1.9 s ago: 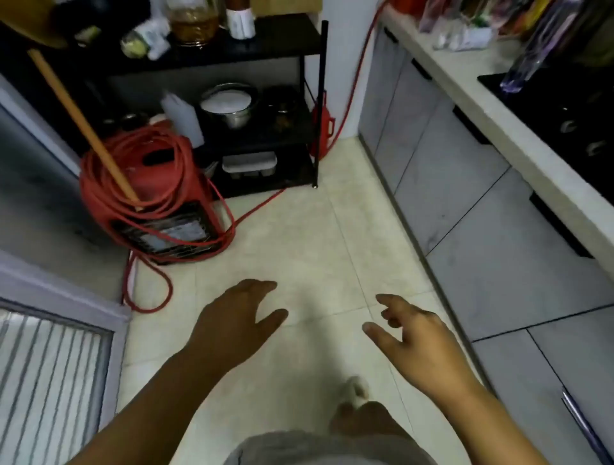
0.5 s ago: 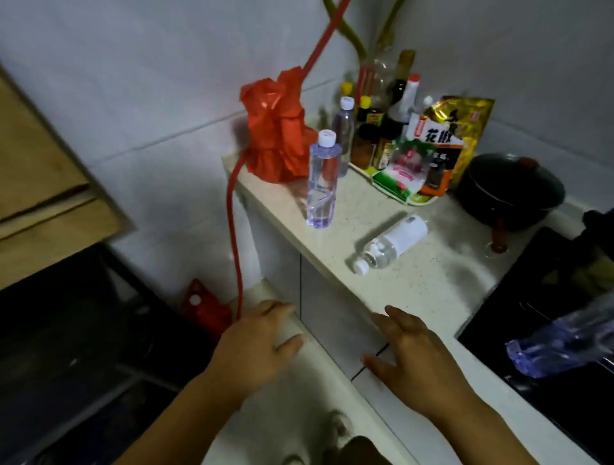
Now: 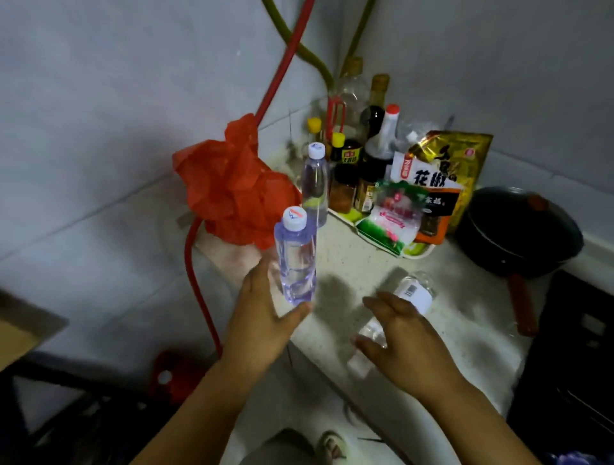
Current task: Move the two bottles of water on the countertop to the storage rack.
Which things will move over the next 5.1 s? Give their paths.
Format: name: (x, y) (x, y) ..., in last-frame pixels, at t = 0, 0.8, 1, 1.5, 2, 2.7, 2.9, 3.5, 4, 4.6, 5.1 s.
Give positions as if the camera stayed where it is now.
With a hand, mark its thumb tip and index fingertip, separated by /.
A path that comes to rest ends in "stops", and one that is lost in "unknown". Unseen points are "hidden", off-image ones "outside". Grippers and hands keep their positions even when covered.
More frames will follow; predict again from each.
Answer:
purple-tinted water bottle with red-logo cap: (296, 257) (292, 215) (285, 215) (293, 221) (374, 300) hidden hidden hidden hidden hidden hidden
blue-tinted water bottle with blue-logo cap: (315, 185) (315, 185) (319, 183) (343, 208) (454, 356) hidden hidden hidden hidden hidden hidden
left hand: (312, 300)/(274, 249) (305, 190)/(284, 157) (292, 186)/(277, 161) (298, 200)/(291, 172) (401, 317)/(417, 248) unknown
right hand: (350, 333)/(357, 290) (304, 173)/(326, 148) (298, 179)/(319, 155) (316, 197)/(342, 179) (426, 324)/(498, 309) unknown

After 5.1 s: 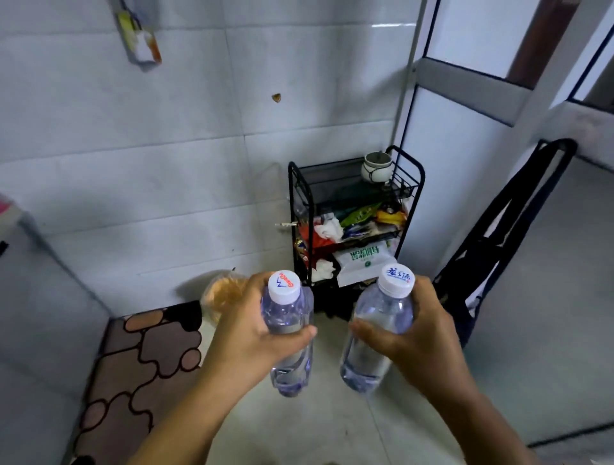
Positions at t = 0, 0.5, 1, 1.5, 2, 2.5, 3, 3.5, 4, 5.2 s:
purple-tinted water bottle with red-logo cap: (288, 332) (329, 167) (343, 123) (352, 140) (355, 141) (356, 141) (354, 142) (354, 142) hidden hidden
blue-tinted water bottle with blue-logo cap: (377, 329) (372, 177) (372, 142) (367, 155) (366, 162) (365, 162) (363, 162) (363, 162) hidden hidden
left hand: (315, 335)/(294, 287) (344, 169)/(333, 143) (352, 126)/(346, 109) (360, 140)/(356, 129) (359, 143)/(360, 129) (358, 143)/(360, 127) (336, 152)/(333, 151) (264, 212)/(251, 213) (76, 439)/(45, 462) unknown
right hand: (350, 334)/(382, 288) (358, 166)/(374, 149) (359, 132)/(375, 120) (357, 146)/(370, 136) (355, 155)/(369, 145) (354, 154)/(370, 146) (352, 155)/(357, 157) (285, 199)/(282, 200) (132, 341)/(123, 340) unknown

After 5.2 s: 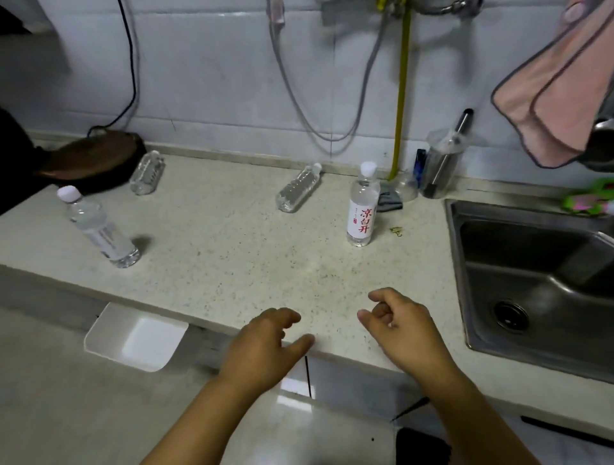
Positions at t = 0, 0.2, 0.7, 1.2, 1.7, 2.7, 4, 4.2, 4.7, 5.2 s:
clear ribbed water bottle: (298, 188) (298, 188) (298, 188) (300, 188) (314, 193) hidden hidden hidden hidden hidden
left hand: (315, 331)/(303, 307) (311, 274)/(301, 260) (305, 190)/(301, 181) (313, 193)/(308, 167) (321, 202)/(321, 167) unknown
right hand: (358, 307)/(366, 289) (352, 261)/(367, 241) (347, 201)/(380, 185) (343, 196)/(368, 175) (354, 196)/(384, 180) unknown

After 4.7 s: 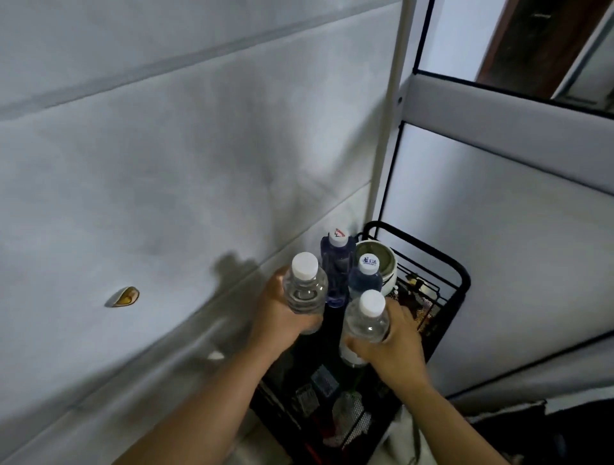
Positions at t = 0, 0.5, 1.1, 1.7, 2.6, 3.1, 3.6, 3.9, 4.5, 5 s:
water bottle with white label and red characters: (364, 328) (344, 311) (345, 308) (342, 312) stops
left hand: (325, 312)/(314, 280) (325, 311)/(315, 271) (325, 314)/(322, 267) (301, 335)/(292, 310) unknown
right hand: (345, 344)/(365, 303) (322, 324)/(345, 293) (327, 322)/(351, 294) (328, 339)/(341, 340) outside unknown

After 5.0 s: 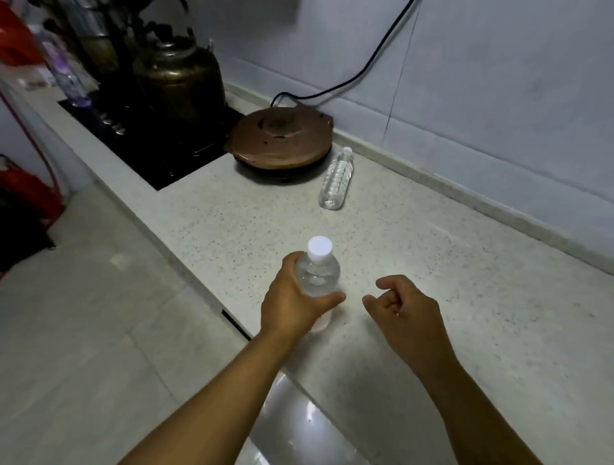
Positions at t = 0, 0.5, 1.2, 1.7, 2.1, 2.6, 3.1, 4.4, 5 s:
water bottle with white label and dark print: (318, 283) (282, 204) (277, 192) (290, 214) (334, 322) outside hidden hidden hidden
clear ribbed water bottle: (337, 179) (337, 179) (338, 180) (379, 193) (470, 363) hidden hidden hidden hidden
left hand: (349, 291)/(311, 252) (309, 189)/(285, 165) (304, 175)/(282, 152) (319, 200)/(295, 166) (367, 366)/(357, 287) unknown
right hand: (364, 291)/(374, 279) (335, 192)/(343, 188) (322, 180)/(351, 174) (358, 214)/(381, 184) (407, 389)/(480, 353) unknown

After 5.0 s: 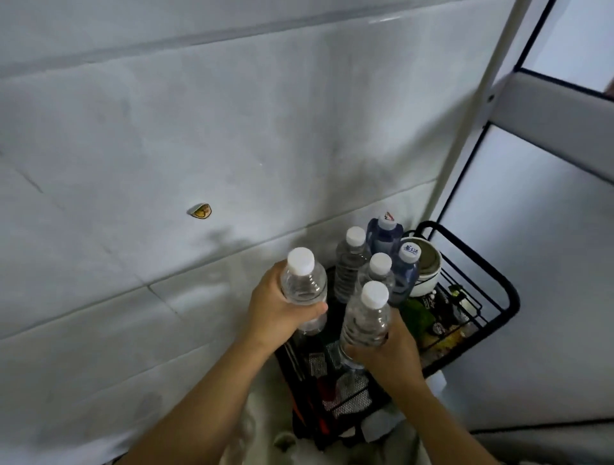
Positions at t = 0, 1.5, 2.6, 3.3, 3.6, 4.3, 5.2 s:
water bottle with white label and dark print: (305, 291) (320, 271) hidden hidden hidden hidden hidden
clear ribbed water bottle: (366, 324) (347, 307) hidden hidden hidden hidden hidden
left hand: (327, 310)/(307, 269) (323, 295)/(326, 270) outside unknown
right hand: (344, 346)/(362, 315) (316, 311)/(349, 310) outside unknown

